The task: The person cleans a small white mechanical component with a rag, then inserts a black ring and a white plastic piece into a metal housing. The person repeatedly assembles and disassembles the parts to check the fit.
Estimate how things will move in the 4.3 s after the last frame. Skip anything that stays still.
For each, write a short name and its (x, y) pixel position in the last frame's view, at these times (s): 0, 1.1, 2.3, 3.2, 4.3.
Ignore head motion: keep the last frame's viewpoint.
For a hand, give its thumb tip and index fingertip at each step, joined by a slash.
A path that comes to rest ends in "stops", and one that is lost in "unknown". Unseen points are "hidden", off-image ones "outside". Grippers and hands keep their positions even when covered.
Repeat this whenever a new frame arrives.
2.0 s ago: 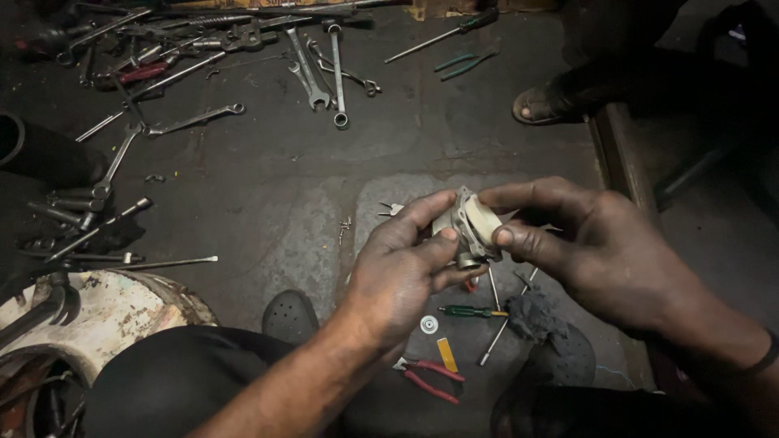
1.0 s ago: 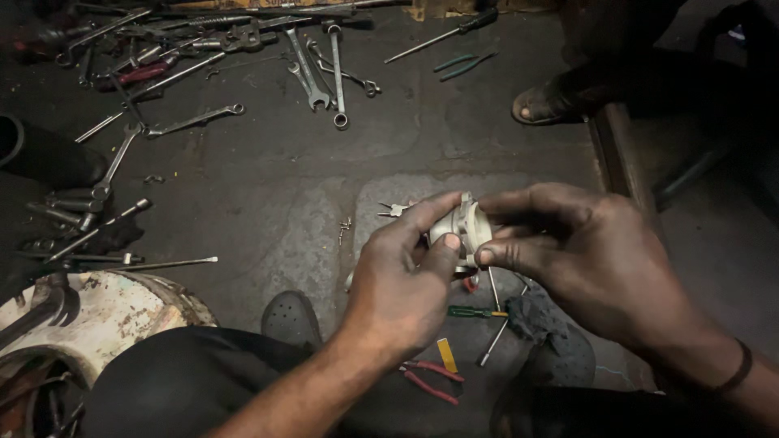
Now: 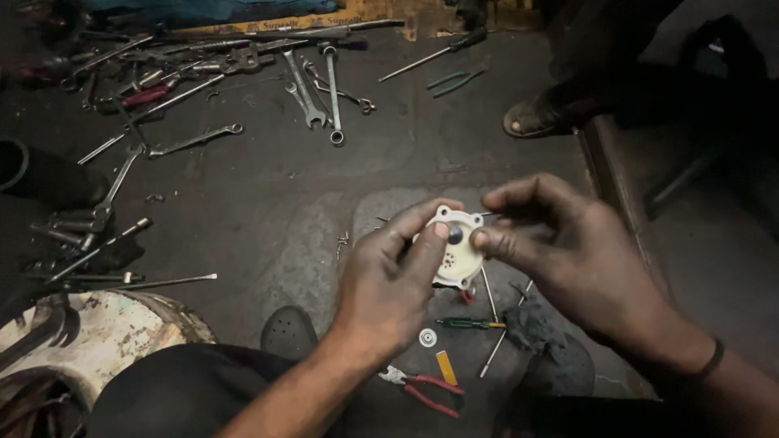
round metal housing: (453, 247) (449, 241) (448, 238) stops
white plastic perforated insert: (456, 249) (451, 246) (449, 241) (455, 235) (458, 232)
left hand: (443, 228)/(459, 209) (441, 216)/(463, 203) (430, 236)/(459, 196) (417, 229)/(447, 196) (422, 232)/(440, 198)
right hand: (478, 247)/(484, 207) (469, 238)/(461, 219) (486, 233)/(474, 221) (466, 258)/(472, 220) (462, 258)/(470, 241)

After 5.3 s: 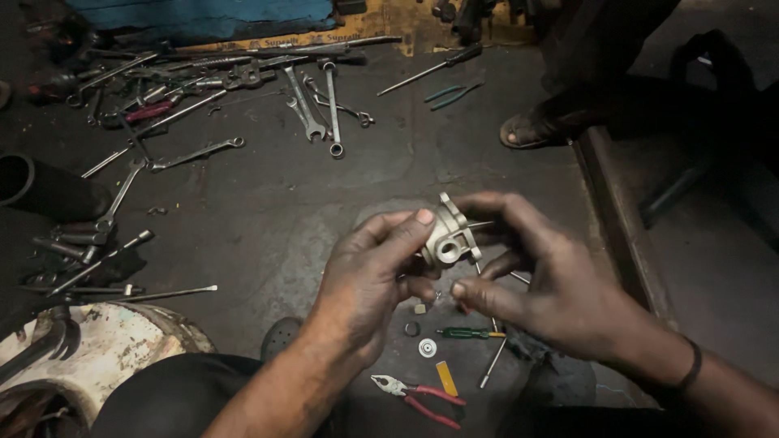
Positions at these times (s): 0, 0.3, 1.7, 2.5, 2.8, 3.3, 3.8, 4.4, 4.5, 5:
round metal housing: (447, 235) (455, 235) (457, 237) (455, 238) (457, 238) (457, 242) (464, 238) (451, 232) stops
left hand: (421, 216)/(433, 225) (424, 212)/(436, 232) (443, 228)/(450, 234) (430, 231)/(445, 225) (434, 230)/(446, 218) (444, 239)/(455, 240) (439, 228)/(463, 236) (421, 211)/(452, 229) (425, 215)/(453, 232) (423, 206)/(453, 220)
right hand: (459, 289)/(454, 207) (478, 266)/(464, 241) (473, 258)/(453, 236) (473, 265)/(453, 222) (473, 261)/(450, 219) (479, 264)/(452, 223) (485, 253)/(464, 209) (483, 245)/(468, 203) (482, 253)/(469, 205) (484, 251)/(459, 209)

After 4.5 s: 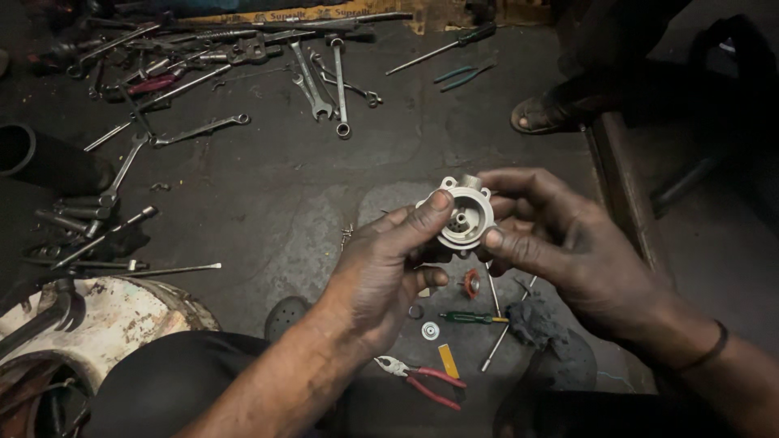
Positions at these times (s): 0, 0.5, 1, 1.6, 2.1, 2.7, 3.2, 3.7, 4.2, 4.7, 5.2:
round metal housing: (463, 217) (464, 215) (393, 209) (407, 172) (447, 181) outside hidden hidden hidden hidden hidden
left hand: (436, 196)/(463, 215) (434, 187)/(464, 203) (366, 159)/(401, 167) (377, 129)/(413, 152) (423, 114)/(459, 139) outside outside outside outside outside outside
right hand: (493, 237)/(480, 188) (496, 235)/(470, 191) (465, 245)/(468, 215) outside outside outside outside outside outside outside unknown

